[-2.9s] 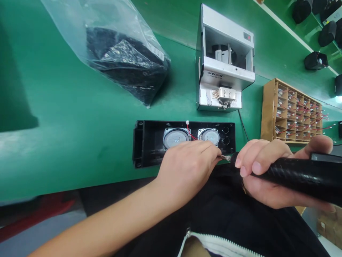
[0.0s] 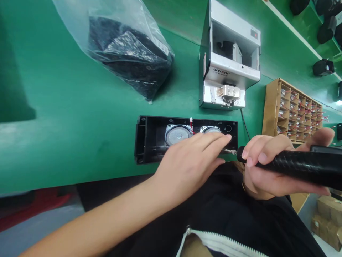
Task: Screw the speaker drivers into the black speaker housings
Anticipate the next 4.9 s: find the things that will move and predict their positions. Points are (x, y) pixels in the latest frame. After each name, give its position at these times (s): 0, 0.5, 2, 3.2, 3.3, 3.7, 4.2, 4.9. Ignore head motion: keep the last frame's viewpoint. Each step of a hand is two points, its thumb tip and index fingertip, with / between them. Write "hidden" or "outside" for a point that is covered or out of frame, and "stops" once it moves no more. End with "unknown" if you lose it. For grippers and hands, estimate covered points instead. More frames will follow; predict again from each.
black electric screwdriver: (299, 165) (282, 149) (287, 158) (331, 127) (327, 125) (328, 96) (298, 64) (291, 102)
left hand: (220, 150)/(226, 139) (204, 143)/(209, 139) (206, 142)/(211, 136) (233, 145)/(231, 154) (233, 146)/(231, 157) (203, 151)/(210, 117) (194, 154)/(192, 130) (194, 155)/(194, 131)
right hand: (331, 217)/(326, 135) (312, 180)/(288, 120) (290, 187)/(277, 128) outside outside/(334, 95) outside (328, 53)/(290, 28) unknown

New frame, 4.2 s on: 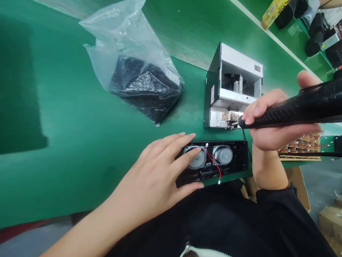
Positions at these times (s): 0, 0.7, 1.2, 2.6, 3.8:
black electric screwdriver: (299, 109) (297, 154) (266, 148) (285, 147) hidden

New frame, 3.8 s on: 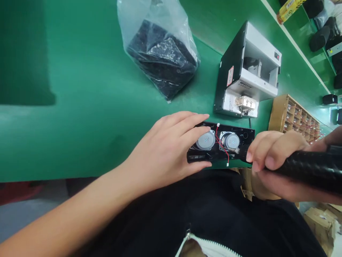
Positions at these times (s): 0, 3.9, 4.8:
black electric screwdriver: hidden (316, 95) (316, 80)
left hand: (205, 157)/(208, 132) (208, 139)/(203, 137) (204, 144)/(201, 139)

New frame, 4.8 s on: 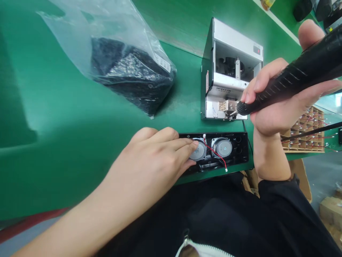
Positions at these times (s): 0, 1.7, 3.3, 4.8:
black electric screwdriver: (297, 76) (264, 116) (310, 85) hidden
left hand: (193, 156)/(192, 149) (196, 154)/(193, 155) (178, 159)/(178, 135) (213, 173)/(214, 177)
right hand: (329, 75)/(302, 24) (267, 153)/(216, 98) (267, 94)/(246, 79) unknown

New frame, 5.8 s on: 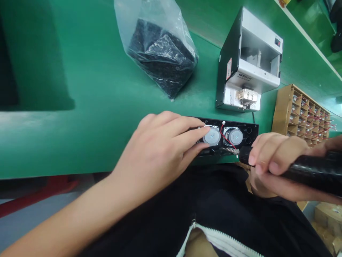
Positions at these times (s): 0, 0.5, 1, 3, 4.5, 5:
black electric screwdriver: (302, 170) (277, 155) (271, 170) (328, 64) (250, 88) (288, 79)
black speaker housing with two drivers: (221, 136) (221, 136) (221, 136) (229, 134) stops
left hand: (207, 142)/(210, 132) (209, 136)/(202, 142) (210, 136)/(202, 148) (212, 149)/(203, 102) (218, 156)/(209, 101) (219, 155)/(211, 102)
right hand: (268, 194)/outside (298, 185)/(290, 128) (250, 173)/(267, 154) outside/(309, 3) (279, 119)/(242, 54) unknown

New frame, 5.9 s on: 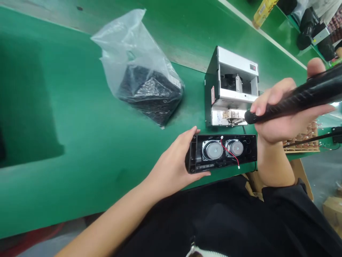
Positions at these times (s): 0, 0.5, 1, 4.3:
black electric screwdriver: (299, 98) (292, 97) (246, 194) (292, 130)
black speaker housing with two drivers: (223, 152) (223, 152) (222, 149) outside
left hand: (209, 170)/(197, 126) (209, 171)/(196, 126) (213, 172)/(201, 125) outside
right hand: outside/(316, 67) (317, 108)/(291, 67) (237, 223)/(273, 158) (323, 142)/(297, 113)

